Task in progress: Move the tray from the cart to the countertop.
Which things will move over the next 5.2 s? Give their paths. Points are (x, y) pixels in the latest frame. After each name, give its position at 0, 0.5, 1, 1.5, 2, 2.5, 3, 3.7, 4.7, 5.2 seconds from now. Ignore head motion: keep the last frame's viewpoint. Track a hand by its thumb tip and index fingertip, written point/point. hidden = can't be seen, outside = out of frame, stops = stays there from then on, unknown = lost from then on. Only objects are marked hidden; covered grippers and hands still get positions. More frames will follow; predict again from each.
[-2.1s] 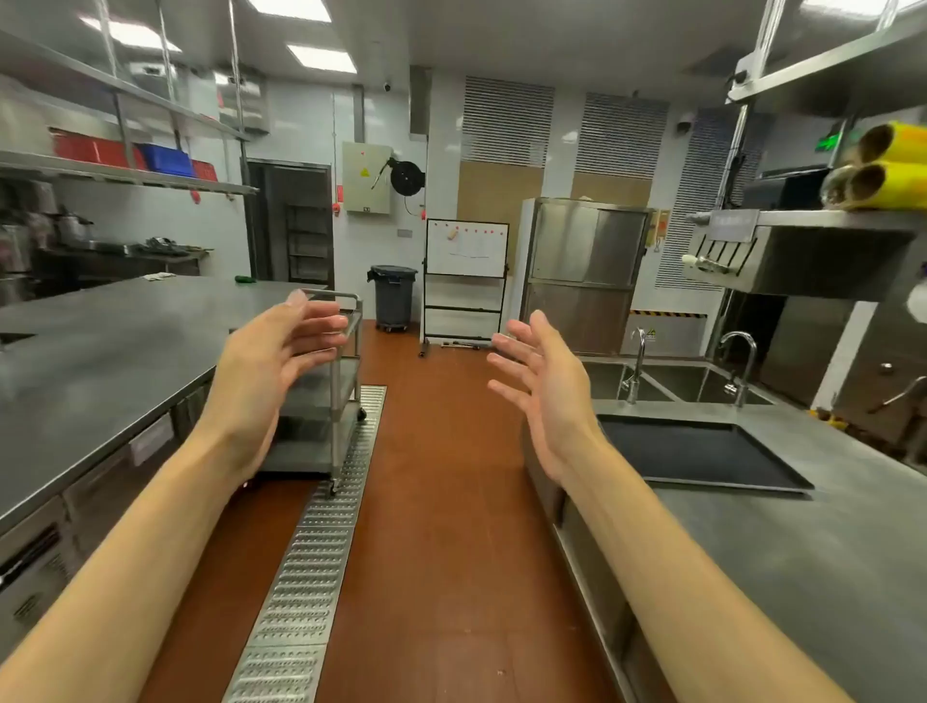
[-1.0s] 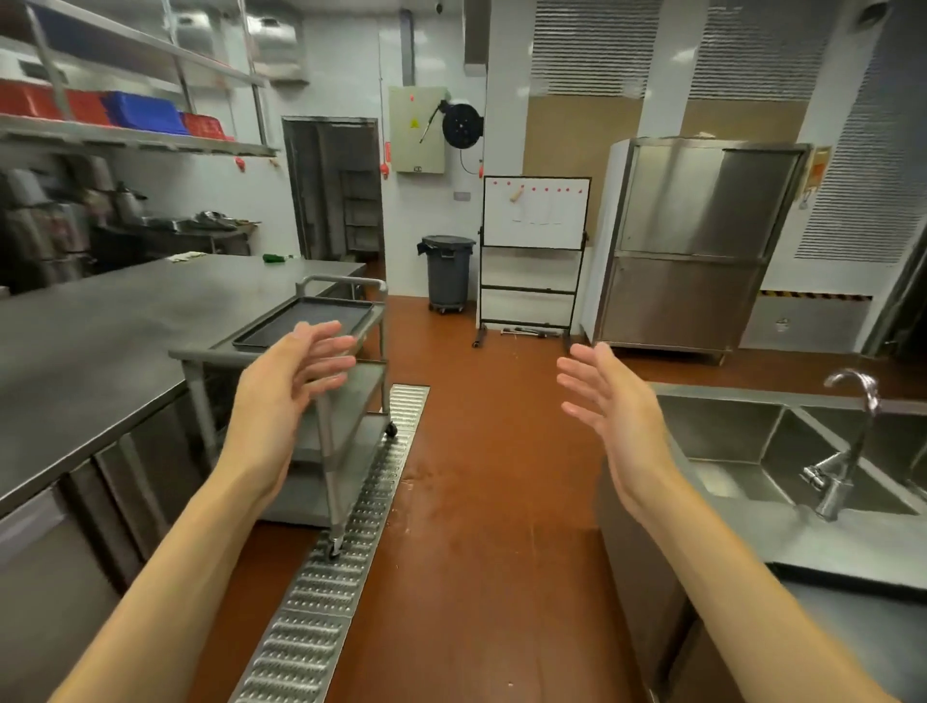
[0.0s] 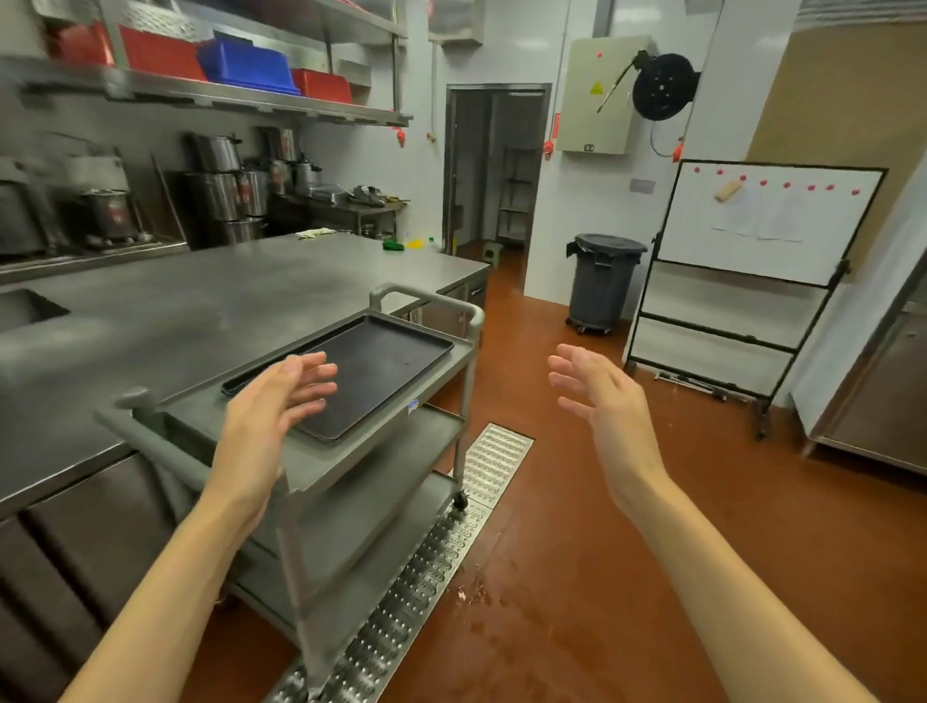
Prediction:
shallow black baking tray: (352, 368) (352, 368) (352, 368) (352, 368) (350, 377) (357, 366) (358, 365) (377, 295) (472, 241) (467, 239)
left hand: (293, 361)/(327, 356) (331, 310)/(341, 313) (345, 317)/(354, 316) (374, 348)/(371, 354) (394, 404)/(390, 398) (368, 405)/(359, 381) (371, 407)/(369, 382) (373, 301)/(376, 297) (467, 248)/(470, 246) (464, 243)/(465, 242)
right hand: (578, 347)/(553, 342) (486, 276)/(474, 282) (439, 284)/(433, 289) (414, 346)/(412, 350) (426, 374)/(422, 373) (428, 350)/(428, 348) (432, 352)/(409, 341) (451, 300)/(435, 287) (523, 246)/(515, 241) (506, 241)/(498, 238)

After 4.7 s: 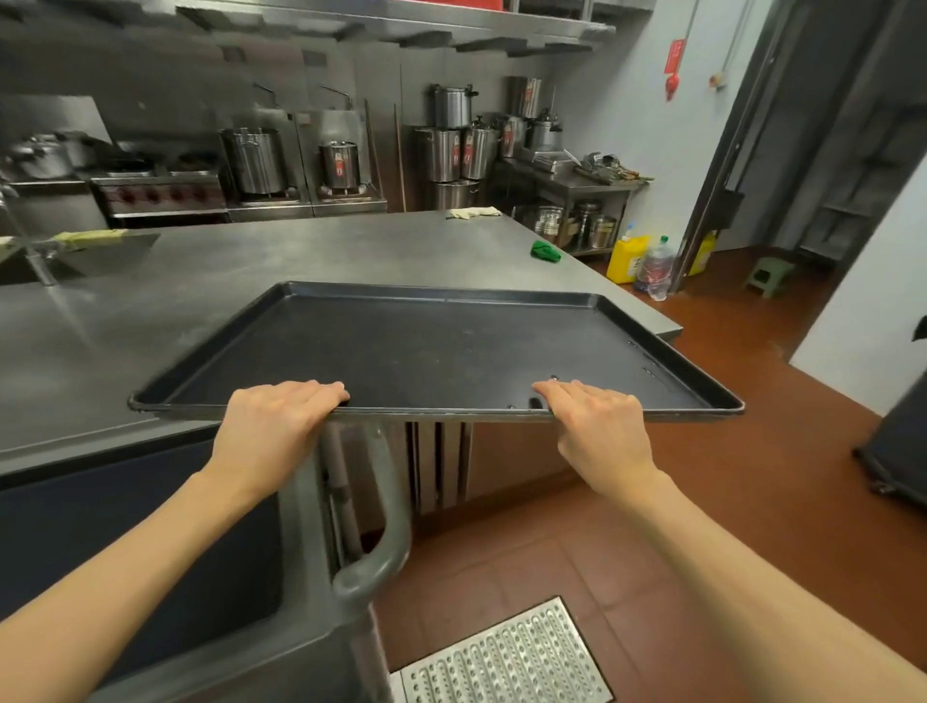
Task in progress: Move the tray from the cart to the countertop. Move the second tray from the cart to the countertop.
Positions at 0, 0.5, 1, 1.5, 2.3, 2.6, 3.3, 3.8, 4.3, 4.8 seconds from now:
shallow black baking tray: (439, 351) (532, 310) (527, 305) (502, 301) (482, 318) (480, 320) (476, 327) stops
left hand: (311, 403)/(335, 395) (476, 331)/(484, 326) (500, 326)/(509, 313) (470, 317)/(479, 310) (447, 361)/(455, 342) (462, 369)/(459, 349) (468, 272)/(470, 268) (502, 299)/(499, 290) (563, 690)/(536, 648) outside
right hand: (579, 420)/(550, 398) (634, 335)/(613, 324) (604, 311)/(592, 303) (560, 298)/(548, 293) (554, 343)/(538, 334) (535, 345)/(527, 334) (503, 252)/(498, 258) (503, 256)/(505, 255) (426, 409)/(434, 424) (57, 647)/(28, 692)

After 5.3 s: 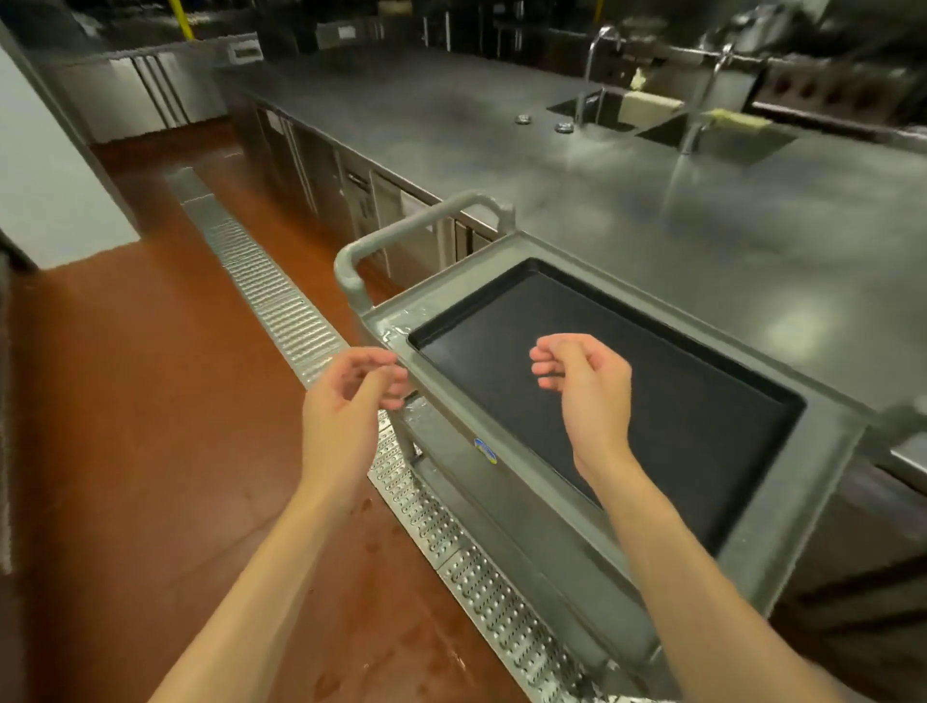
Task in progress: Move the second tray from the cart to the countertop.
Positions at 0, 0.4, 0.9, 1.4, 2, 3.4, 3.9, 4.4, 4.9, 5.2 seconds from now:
deep black baking tray: (608, 388) (608, 388) (574, 373) (568, 369) (559, 353) outside hidden outside outside outside
left hand: (387, 377)/(399, 361) (479, 371)/(488, 367) (488, 427)/(493, 417) (469, 401)/(484, 383) (439, 352)/(479, 345) outside outside outside outside outside
right hand: (555, 352)/(536, 349) (577, 415)/(566, 417) (546, 470)/(549, 463) (561, 473)/(558, 456) (580, 459)/(590, 412) unknown

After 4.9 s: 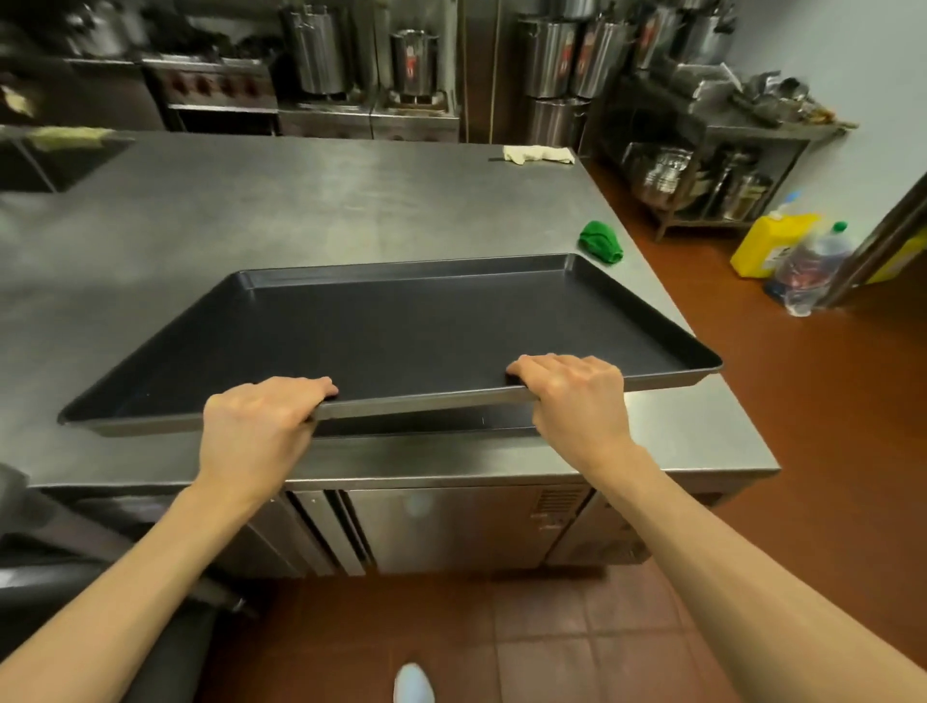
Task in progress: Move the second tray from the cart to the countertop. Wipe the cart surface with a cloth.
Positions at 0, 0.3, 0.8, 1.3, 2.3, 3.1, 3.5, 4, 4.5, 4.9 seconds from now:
deep black baking tray: (406, 336) (402, 322) (401, 346) (415, 350) (414, 365) (540, 296) stops
left hand: (303, 398)/(325, 382) (322, 366)/(338, 348) (328, 376)/(342, 361) (359, 368)/(369, 366) (377, 423)/(366, 414) (329, 290)/(341, 283) (592, 144)/(609, 130) outside outside (842, 103)/(852, 98)
right hand: (539, 388)/(519, 378) (510, 361)/(490, 353) (491, 384)/(471, 366) (510, 386)/(489, 370) (472, 437)/(488, 414) (468, 269)/(457, 268) (842, 91)/(790, 103) outside outside outside

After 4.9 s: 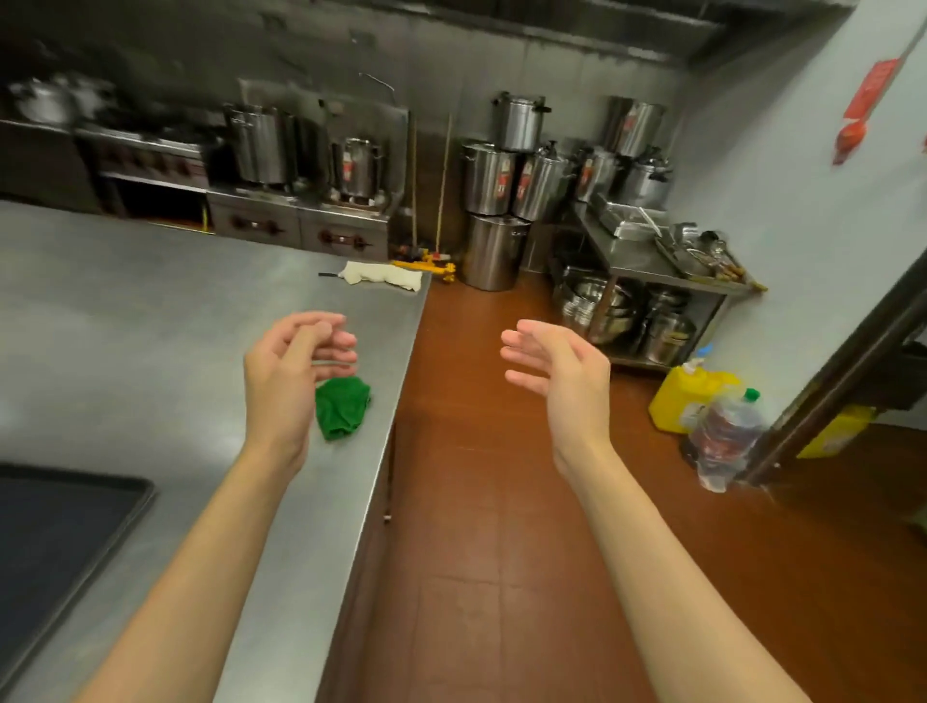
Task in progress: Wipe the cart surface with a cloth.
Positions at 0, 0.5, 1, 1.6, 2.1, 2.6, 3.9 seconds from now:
green cloth: (342, 406) (342, 406) (342, 406) (343, 403) (319, 403) (217, 573) hidden
left hand: (325, 330)/(345, 324) (296, 328)/(311, 321) (287, 350)/(293, 348) (357, 406)/(321, 409) (325, 407)/(297, 408) (227, 576)/(138, 631) unknown
right hand: (540, 325)/(517, 324) (419, 285)/(408, 288) (344, 311)/(337, 315) (360, 405)/(323, 386) (330, 400)/(302, 393) (232, 549)/(154, 554) unknown

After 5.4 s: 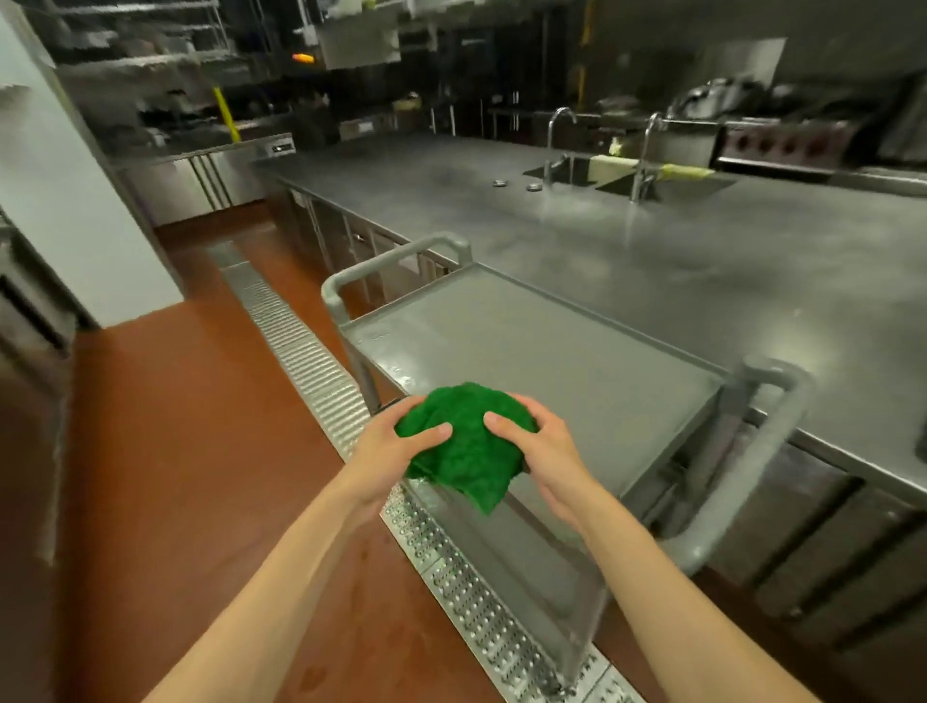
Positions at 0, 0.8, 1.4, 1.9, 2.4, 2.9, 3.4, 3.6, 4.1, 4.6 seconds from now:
green cloth: (466, 442) (545, 473) (562, 477) (610, 451) (669, 395) (686, 362) (638, 341) (592, 322) (508, 290) (467, 274)
left hand: (452, 430)/(448, 403) (530, 480)/(560, 449) (553, 482)/(583, 451) (600, 452)/(627, 426) (656, 398)/(673, 375) (676, 366)/(686, 344) (627, 340)/(636, 324) (582, 322)/(588, 307) (500, 289)/(501, 281) (458, 275)/(461, 259)
right hand: (481, 420)/(488, 402) (526, 486)/(566, 465) (549, 503)/(592, 483) (601, 474)/(638, 457) (665, 413)/(697, 397) (683, 380)/(714, 362) (629, 353)/(660, 339) (583, 334)/(609, 318) (503, 303)/(521, 286) (464, 283)/(477, 266)

